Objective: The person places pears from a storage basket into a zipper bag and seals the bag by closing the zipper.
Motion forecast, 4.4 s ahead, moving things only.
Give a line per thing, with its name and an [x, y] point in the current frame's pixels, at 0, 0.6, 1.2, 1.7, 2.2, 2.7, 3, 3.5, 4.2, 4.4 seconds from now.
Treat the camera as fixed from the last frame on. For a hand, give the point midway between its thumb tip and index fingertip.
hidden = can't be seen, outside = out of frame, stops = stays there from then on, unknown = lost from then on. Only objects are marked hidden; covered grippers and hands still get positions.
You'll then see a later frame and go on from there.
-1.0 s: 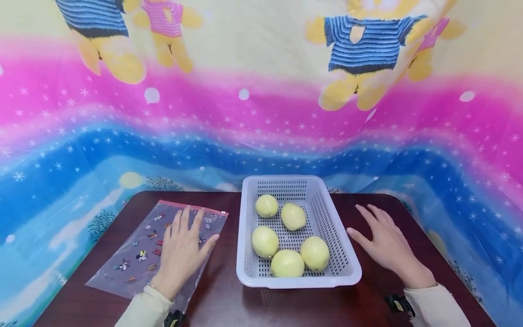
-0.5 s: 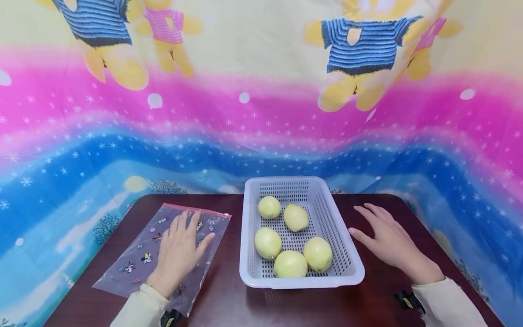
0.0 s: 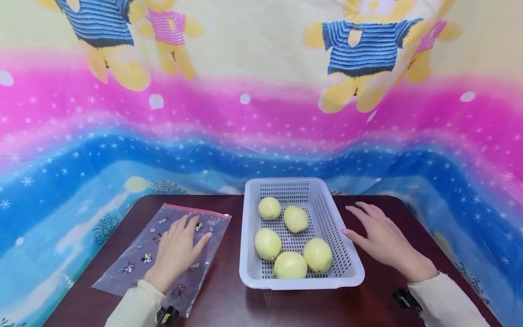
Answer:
left hand: [205, 226] [200, 223] [200, 221] [199, 218] [202, 221] [201, 214] [203, 213] [206, 215] stops
right hand: [349, 220] [338, 222] [327, 220] [314, 220] unknown

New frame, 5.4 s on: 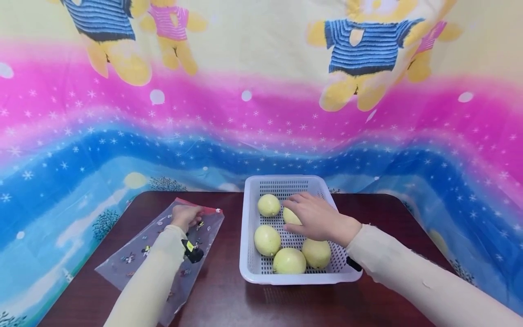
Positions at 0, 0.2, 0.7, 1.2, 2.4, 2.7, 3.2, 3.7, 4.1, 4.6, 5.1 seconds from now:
clear cartoon-print bag with pink zipper: [154, 247] [154, 247] [172, 256] [176, 255] [187, 261] [193, 260] [202, 261] [206, 260] [205, 260] [203, 255] [203, 253]
left hand: [203, 210] [206, 212] [206, 212] [206, 214] [216, 221] [222, 222] [231, 223] [231, 224] [221, 223] [208, 220] [199, 219]
right hand: [285, 216] [280, 217] [274, 217] [270, 222] [252, 227] [248, 223] [244, 222] [247, 225] [255, 229] [261, 225] [266, 224]

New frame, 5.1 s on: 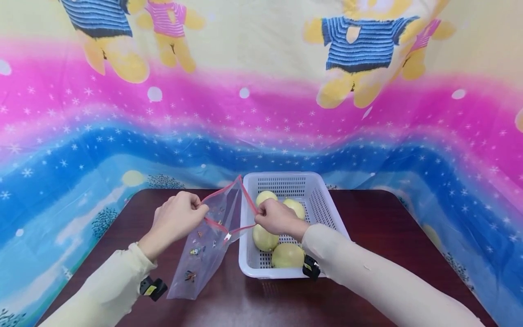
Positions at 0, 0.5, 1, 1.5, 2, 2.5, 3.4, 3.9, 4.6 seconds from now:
left hand: [198, 215] [204, 216] [192, 212] [205, 216] [215, 216] [210, 218] [212, 219] stops
right hand: [264, 220] [266, 221] [274, 221] [270, 222] [266, 220] [260, 222] [264, 221] [271, 218] [285, 218]

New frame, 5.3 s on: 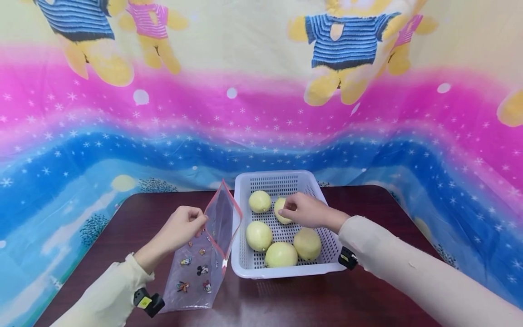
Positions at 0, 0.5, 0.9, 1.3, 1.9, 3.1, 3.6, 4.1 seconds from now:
right hand: [286, 217] [290, 223] [292, 228] [294, 233] [301, 242] [306, 248] stops

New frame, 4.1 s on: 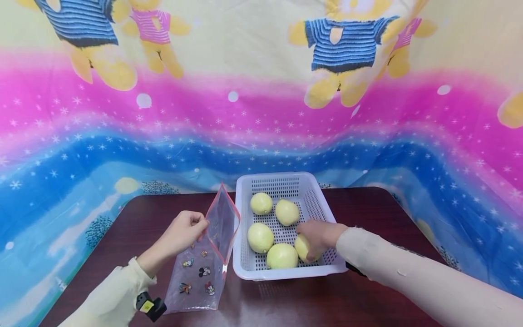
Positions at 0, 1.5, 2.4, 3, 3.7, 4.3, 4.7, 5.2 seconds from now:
pale yellow pear: [307, 247] [295, 223] [279, 215] [267, 212] [253, 211] [244, 214] [240, 216] [237, 218]
right hand: [307, 253] [294, 224] [277, 217] [265, 214] [250, 215] [241, 217] [237, 219] [233, 222]

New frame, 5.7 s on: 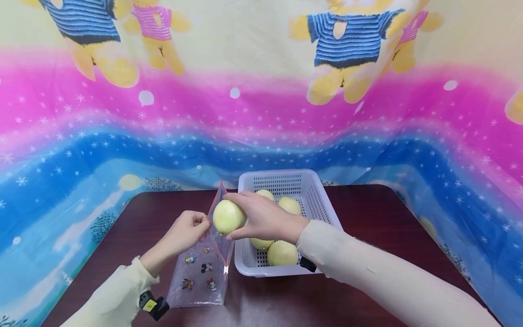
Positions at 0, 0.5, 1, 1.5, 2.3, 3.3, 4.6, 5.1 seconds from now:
clear cartoon-print bag with pink zipper: [202, 253] [202, 253] [201, 253] [200, 253] [193, 255] stops
right hand: [226, 219] [223, 219] [222, 219] [218, 220] [222, 221] [227, 211] stops

